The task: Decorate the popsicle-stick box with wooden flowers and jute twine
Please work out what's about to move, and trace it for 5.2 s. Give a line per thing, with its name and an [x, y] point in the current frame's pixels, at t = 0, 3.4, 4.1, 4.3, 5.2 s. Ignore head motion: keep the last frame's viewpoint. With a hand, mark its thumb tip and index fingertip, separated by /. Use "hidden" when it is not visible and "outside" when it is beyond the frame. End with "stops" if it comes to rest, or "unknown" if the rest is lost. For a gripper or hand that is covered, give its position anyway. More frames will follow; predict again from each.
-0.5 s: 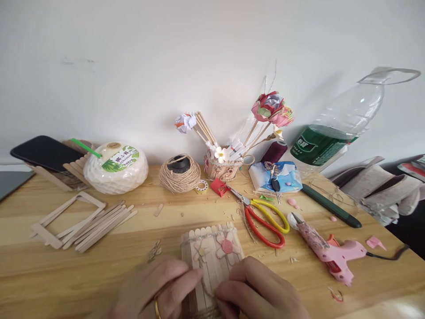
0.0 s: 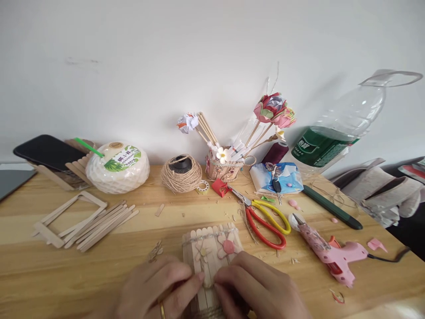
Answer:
length of jute twine: [209, 285] [214, 269] [207, 300] [203, 303] [207, 310]
left hand: [187, 299]/[203, 280] [196, 318]/[205, 315] [195, 315]/[204, 314] [197, 314]/[201, 318] [189, 300]/[196, 313]
right hand: [228, 276]/[216, 289] [216, 236]/[211, 247] [223, 302]/[219, 317] [216, 304]/outside [222, 304]/outside

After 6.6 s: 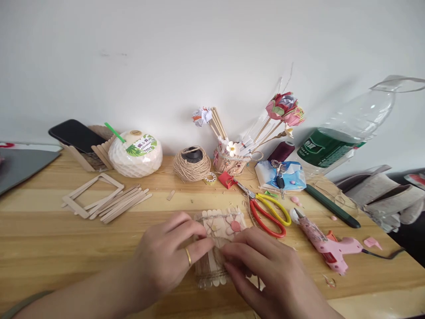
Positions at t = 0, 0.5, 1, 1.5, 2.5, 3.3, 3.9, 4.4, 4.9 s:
length of jute twine: [218, 248] [219, 254] [221, 257] [224, 243] [218, 265] [223, 241] [217, 247] [216, 254] [215, 258]
left hand: [203, 238]/[215, 243] [204, 248]/[215, 252] [204, 258]/[217, 260] [200, 263]/[218, 263] [195, 281]/[214, 308] [210, 250]/[209, 245] [210, 255]/[206, 257] [211, 254]/[205, 254] [209, 257]/[205, 257]
right hand: [232, 255]/[219, 260] [233, 265]/[221, 266] [234, 250]/[232, 265] [239, 241]/[237, 253] [238, 271]/[224, 281] [258, 238]/[238, 233] [237, 280]/[222, 249] [237, 262]/[218, 258] [239, 263]/[223, 265]

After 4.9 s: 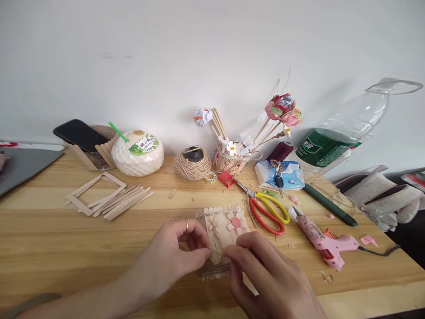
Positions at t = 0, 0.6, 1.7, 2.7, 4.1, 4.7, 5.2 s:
left hand: [210, 251]/[207, 251] [212, 249]/[209, 248] [209, 242]/[224, 249] [211, 251]/[222, 248] [207, 258]/[215, 260] [197, 264]/[220, 265] [205, 263]/[218, 262]
right hand: [239, 256]/[224, 259] [238, 257]/[224, 256] [234, 251]/[227, 261] [241, 267]/[220, 266] [242, 266]/[220, 269] [242, 268]/[223, 274] [243, 270]/[225, 270]

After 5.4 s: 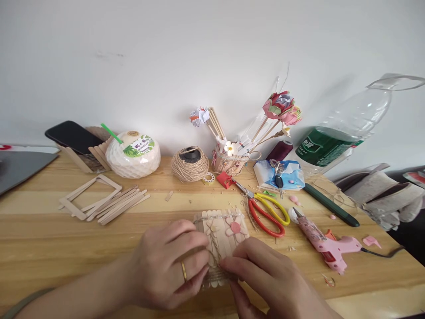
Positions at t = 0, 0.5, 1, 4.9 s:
left hand: [202, 262]/[212, 257] [208, 265]/[214, 266] [211, 258]/[218, 263] unknown
right hand: [242, 276]/[220, 276] [241, 266]/[219, 263] [235, 267]/[219, 271] unknown

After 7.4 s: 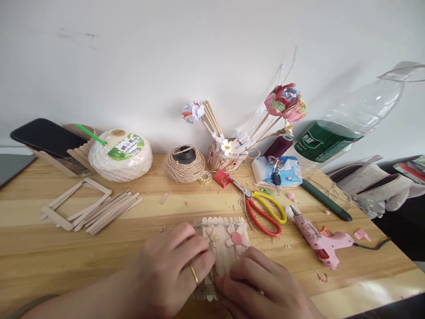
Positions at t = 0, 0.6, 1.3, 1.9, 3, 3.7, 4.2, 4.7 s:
length of jute twine: [214, 278] [212, 279] [214, 278] [222, 289] [231, 307] outside [268, 310] outside
left hand: [203, 259]/[215, 259] [192, 281]/[209, 276] [206, 282]/[214, 280] [209, 304]/[210, 296] [206, 292]/[212, 294] [210, 290]/[214, 292] [201, 292]/[214, 291] [204, 298]/[218, 293]
right hand: [223, 283]/[218, 287] [226, 283]/[218, 290] [227, 281]/[220, 289] [229, 304]/[226, 292] [257, 292]/[256, 294] unknown

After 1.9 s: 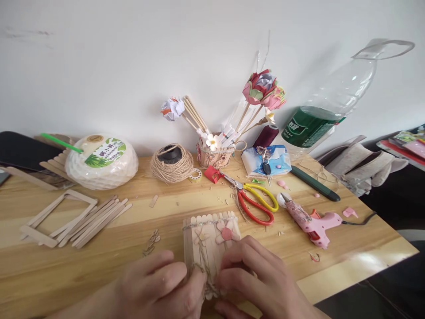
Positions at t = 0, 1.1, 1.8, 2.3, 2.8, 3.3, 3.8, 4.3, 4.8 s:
length of jute twine: [211, 285] [220, 302] [225, 318] [256, 299] [331, 316] outside outside outside [252, 298]
left hand: [194, 303]/[201, 294] [194, 290]/[202, 291] [197, 288]/[203, 289] [191, 291]/[203, 288] [192, 297]/[207, 289] [191, 300]/[206, 290] [193, 302]/[208, 295] [192, 307]/[206, 292] [201, 310]/[207, 297]
right hand: [218, 299]/[216, 287] [245, 283]/[244, 285] unknown

